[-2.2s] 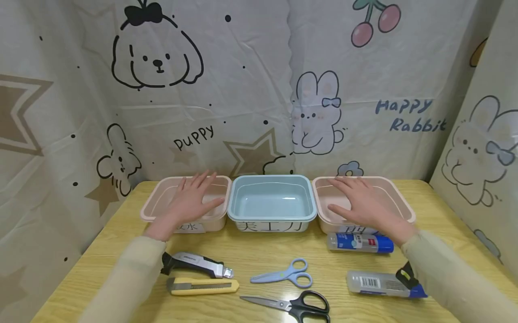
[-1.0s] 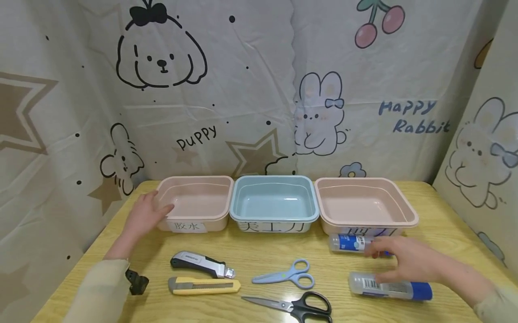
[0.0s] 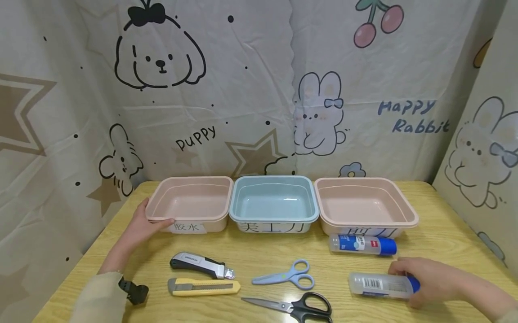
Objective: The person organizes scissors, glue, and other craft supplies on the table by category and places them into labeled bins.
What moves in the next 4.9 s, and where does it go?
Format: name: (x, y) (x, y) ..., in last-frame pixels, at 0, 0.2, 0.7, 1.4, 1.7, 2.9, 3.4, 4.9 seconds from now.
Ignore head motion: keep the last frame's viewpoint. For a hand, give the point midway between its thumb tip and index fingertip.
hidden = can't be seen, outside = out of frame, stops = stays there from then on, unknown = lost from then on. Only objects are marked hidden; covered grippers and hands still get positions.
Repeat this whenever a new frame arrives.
clear glue bottle with blue cap: (388, 286) (383, 284) (340, 257) (276, 214) (252, 205) (199, 205) (195, 211) (193, 214)
right hand: (393, 288) (387, 284) (345, 258) (283, 214) (260, 203) (206, 201) (202, 204) (251, 215)

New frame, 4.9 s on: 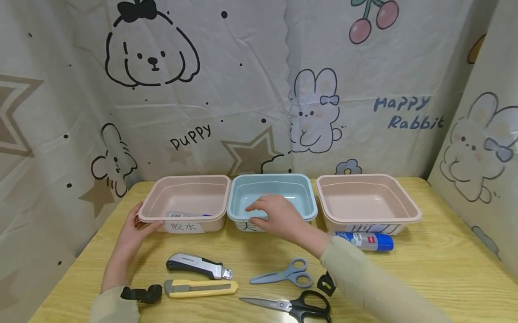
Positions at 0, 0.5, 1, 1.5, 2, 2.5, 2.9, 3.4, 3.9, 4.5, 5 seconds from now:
clear glue bottle with blue cap and blue label: (362, 240) (362, 240) (362, 240) (358, 241) (359, 248) (336, 244) (306, 238) (255, 221) (226, 207) (208, 205) (196, 204)
right hand: (248, 214) (286, 226) (329, 235) (359, 242) (360, 243) (339, 241) (309, 233) (262, 217) (235, 205) (212, 201) (202, 199)

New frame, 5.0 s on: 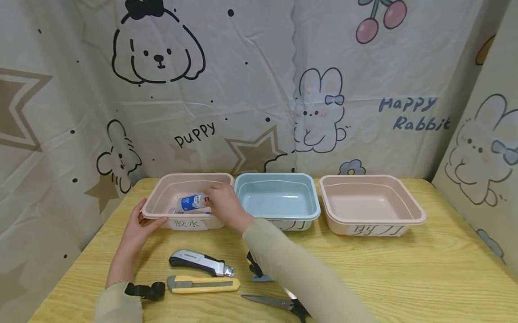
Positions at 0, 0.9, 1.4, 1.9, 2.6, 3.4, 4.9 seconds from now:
black and silver utility knife: (202, 263) (202, 263) (202, 263) (202, 263) (202, 263) (205, 259) (245, 207)
right hand: (206, 197) (204, 194) (200, 203) (203, 226) (208, 258) (216, 258) (253, 204)

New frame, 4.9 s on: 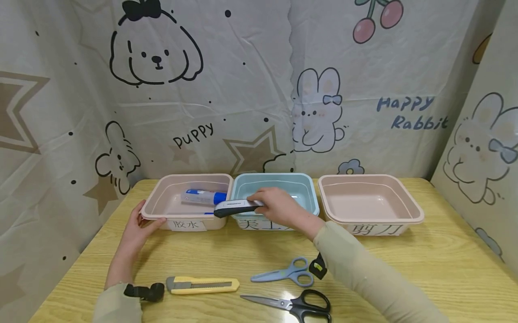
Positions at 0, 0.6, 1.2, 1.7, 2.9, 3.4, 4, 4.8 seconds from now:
black and silver utility knife: (244, 207) (265, 198) (273, 202) (275, 206) stops
right hand: (251, 204) (271, 197) (277, 199) (280, 197) (253, 218) (224, 260) (211, 285) (217, 273)

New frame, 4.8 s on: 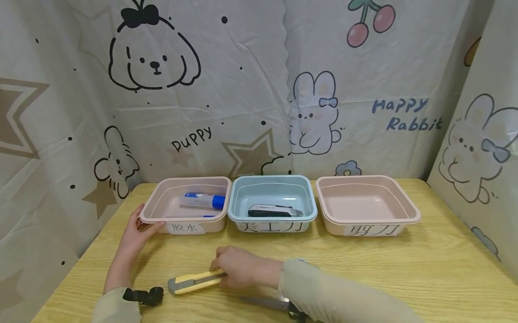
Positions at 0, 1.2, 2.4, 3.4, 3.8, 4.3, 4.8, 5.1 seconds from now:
yellow utility knife: (202, 281) (241, 220) (269, 207) (271, 215) stops
right hand: (216, 275) (253, 217) (276, 205) (279, 206) (282, 222) (291, 248) (287, 272) (286, 277)

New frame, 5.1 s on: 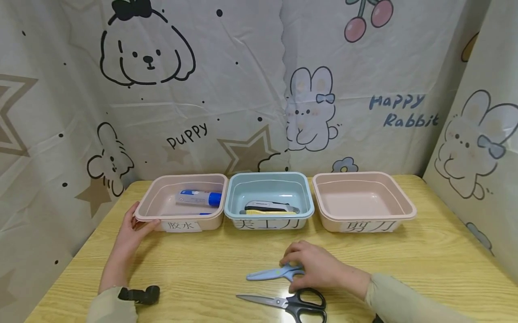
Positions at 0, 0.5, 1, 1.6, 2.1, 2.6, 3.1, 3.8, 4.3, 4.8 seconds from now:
light blue scissors: (282, 273) (282, 273) (293, 257) (321, 213) (340, 199) (348, 194) (348, 202) (350, 208) stops
right hand: (282, 274) (284, 271) (296, 253) (323, 214) (339, 200) (350, 197) (347, 201) (340, 196) (321, 225) (291, 275)

